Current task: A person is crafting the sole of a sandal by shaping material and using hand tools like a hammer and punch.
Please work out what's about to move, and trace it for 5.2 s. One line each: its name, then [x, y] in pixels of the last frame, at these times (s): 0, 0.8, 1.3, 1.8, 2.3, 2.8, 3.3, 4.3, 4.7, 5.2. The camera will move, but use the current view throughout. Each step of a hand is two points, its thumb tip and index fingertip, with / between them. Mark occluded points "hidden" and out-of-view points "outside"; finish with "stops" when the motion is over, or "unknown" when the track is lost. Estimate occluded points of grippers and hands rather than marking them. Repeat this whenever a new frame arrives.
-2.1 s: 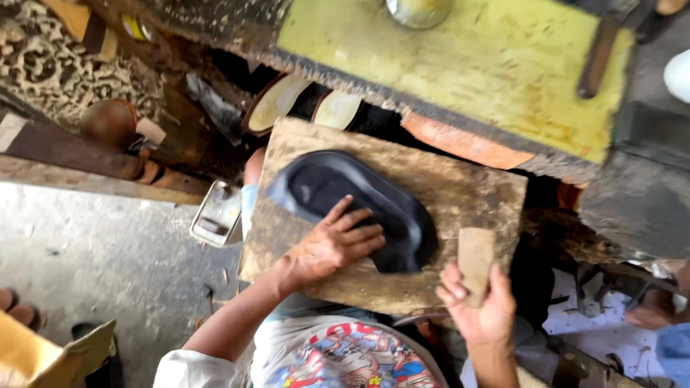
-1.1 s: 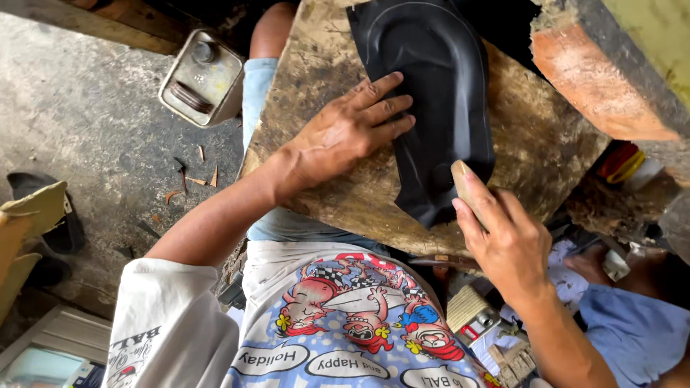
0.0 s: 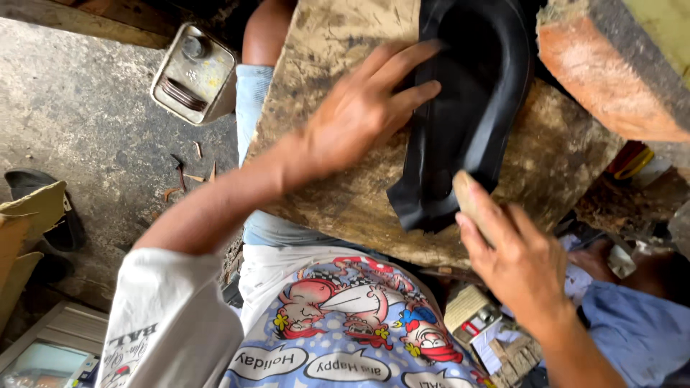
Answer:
black leather-covered sandal sole: [464, 108] [491, 127] [466, 201] [464, 200] [452, 196] [449, 192] [439, 187] [423, 197] [410, 192] [364, 128]
wooden wedge smoothing tool: [474, 205] [482, 196] [494, 243] [432, 225] [415, 213] [408, 210] [420, 217] [412, 232] [361, 244] [394, 225]
left hand: [419, 125]/[432, 113] [447, 153]/[460, 95] [438, 184]/[484, 151] [378, 204]/[383, 156] [377, 197]/[372, 151] [374, 199]/[373, 156] [369, 196]/[372, 158] [343, 220]/[336, 192] [345, 192]/[340, 153] [330, 194]/[297, 143]
right hand: [465, 212]/[465, 182] [467, 207]/[478, 182] [475, 252]/[501, 232] [422, 234]/[443, 213] [416, 225]/[406, 204] [441, 203]/[396, 209] [421, 227]/[401, 217] [399, 239]/[411, 218] [355, 256]/[353, 235] [394, 231]/[400, 212]

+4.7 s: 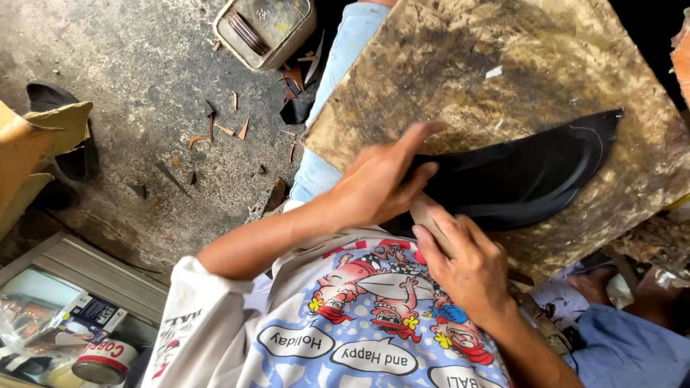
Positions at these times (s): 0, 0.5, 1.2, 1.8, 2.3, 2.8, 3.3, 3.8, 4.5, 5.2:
black leather-covered sandal sole: [507, 178] [471, 101] [480, 107] [560, 88] [544, 98] [515, 129] [512, 181] [519, 148] [506, 199] [505, 184]
wooden wedge smoothing tool: [431, 223] [472, 211] [554, 222] [590, 202] [586, 193] [587, 210] [598, 241] [623, 245] [534, 169] [524, 224]
left hand: [430, 166]/[435, 123] [409, 165]/[390, 104] [456, 187]/[447, 140] [506, 119]/[545, 107] [504, 132]/[519, 124] [482, 169]/[497, 157] [484, 214]/[493, 196] [529, 113]/[566, 71] [506, 132]/[511, 91] [466, 141]/[456, 114]
right hand: [421, 235]/[425, 212] [468, 217]/[485, 197] [535, 225]/[578, 210] [577, 211]/[601, 192] [568, 207]/[577, 187] [570, 217]/[591, 197] [579, 243]/[602, 223] [601, 241]/[656, 231] [524, 183]/[536, 163] [507, 225]/[534, 204]

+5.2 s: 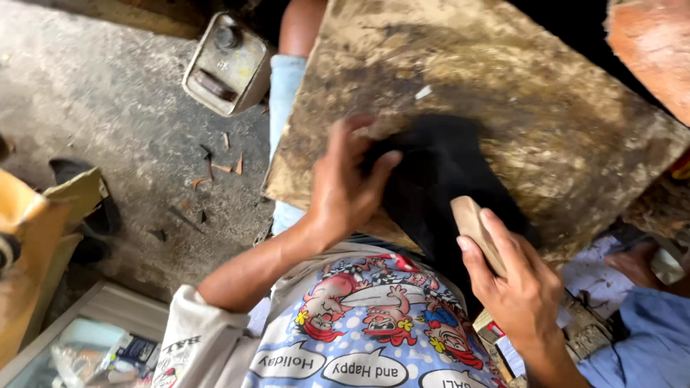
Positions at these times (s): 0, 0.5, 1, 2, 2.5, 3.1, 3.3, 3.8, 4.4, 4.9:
black leather-covered sandal sole: [444, 199] [456, 197] [410, 111] [411, 100] [400, 116] [409, 126] [409, 120] [415, 128] [422, 128] [434, 122]
wooden wedge smoothing tool: [478, 232] [423, 207] [456, 226] [404, 195] hidden hidden hidden hidden [569, 190] [537, 212]
left hand: [399, 164]/[384, 140] [386, 166]/[374, 120] [353, 191]/[328, 159] [355, 185]/[343, 163] [342, 195]/[350, 184] [410, 217]/[405, 224] [409, 211]/[403, 218] [405, 215]/[403, 215] [393, 168]/[374, 127] [451, 248]/[466, 214]
right hand: [463, 234]/[483, 211] [414, 222]/[422, 195] [447, 232]/[470, 207] [397, 205]/[409, 175] unknown

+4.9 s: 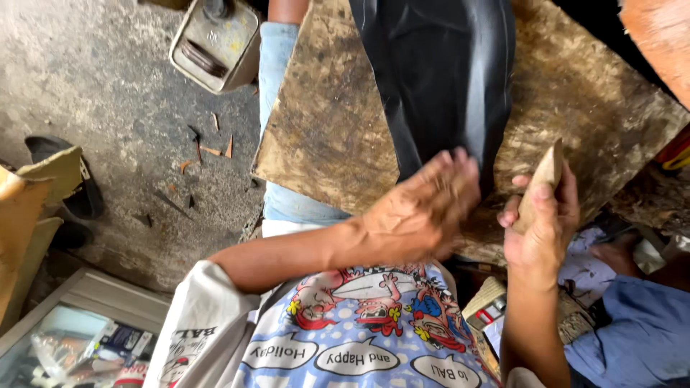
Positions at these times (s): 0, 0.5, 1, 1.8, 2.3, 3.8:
black leather-covered sandal sole: [442, 86] [449, 96] [401, 104] [381, 162] [398, 154] [412, 134]
wooden wedge smoothing tool: [540, 189] [485, 178] [476, 188] [493, 226] [482, 197] [462, 94]
left hand: [455, 220]/[471, 185] [386, 107]/[415, 93] [376, 147]/[385, 137] [360, 201]/[372, 184] [462, 158]/[471, 104] [415, 81]/[394, 65]
right hand: [542, 187]/[547, 164] [476, 188]/[493, 164] [467, 199]/[477, 173] [479, 231]/[494, 202] [474, 212]/[490, 185] [462, 111]/[471, 77]

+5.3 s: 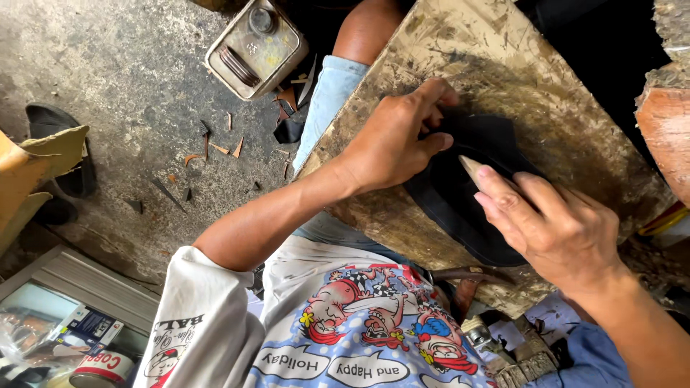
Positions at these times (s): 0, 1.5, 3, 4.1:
black leather-covered sandal sole: [474, 192] [498, 187] [453, 141] [469, 160]
wooden wedge smoothing tool: [483, 178] [456, 229] hidden hidden
left hand: [449, 142]/[454, 106] [429, 183]/[424, 139] [408, 202]/[404, 210] [428, 221]/[414, 233]
right hand: [482, 194]/[476, 174] [448, 240]/[465, 218] unknown

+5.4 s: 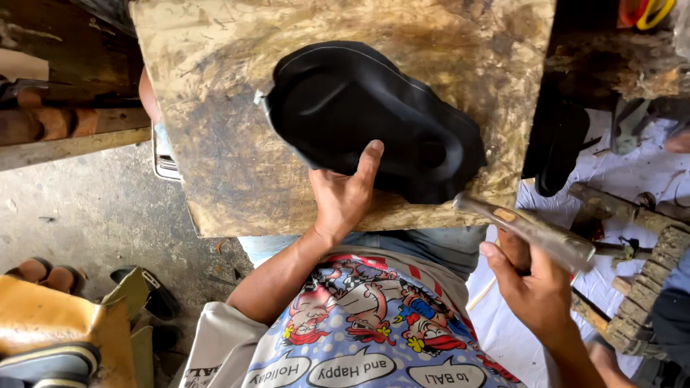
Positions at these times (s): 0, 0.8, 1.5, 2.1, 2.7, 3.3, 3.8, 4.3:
black leather-covered sandal sole: [372, 121] [371, 115] [353, 168] [342, 168] [340, 168] [338, 176] [344, 185] [360, 190]
metal hammer with wooden handle: [520, 232] [502, 202] hidden hidden hidden hidden hidden hidden
left hand: [376, 141]/[363, 124] [366, 135]/[353, 124] [340, 201]/[346, 182] [341, 202]/[334, 198] [330, 202]/[336, 198] [332, 203]/[338, 197] [333, 210]/[329, 194] [293, 102]/[337, 113]
right hand: [491, 255]/[504, 248] [476, 201]/[496, 188] [451, 227]/[434, 182] [365, 166]/[363, 124] [329, 148]/[316, 114] [323, 168]/[302, 138] [381, 173]/[405, 121] [378, 204]/[402, 135]

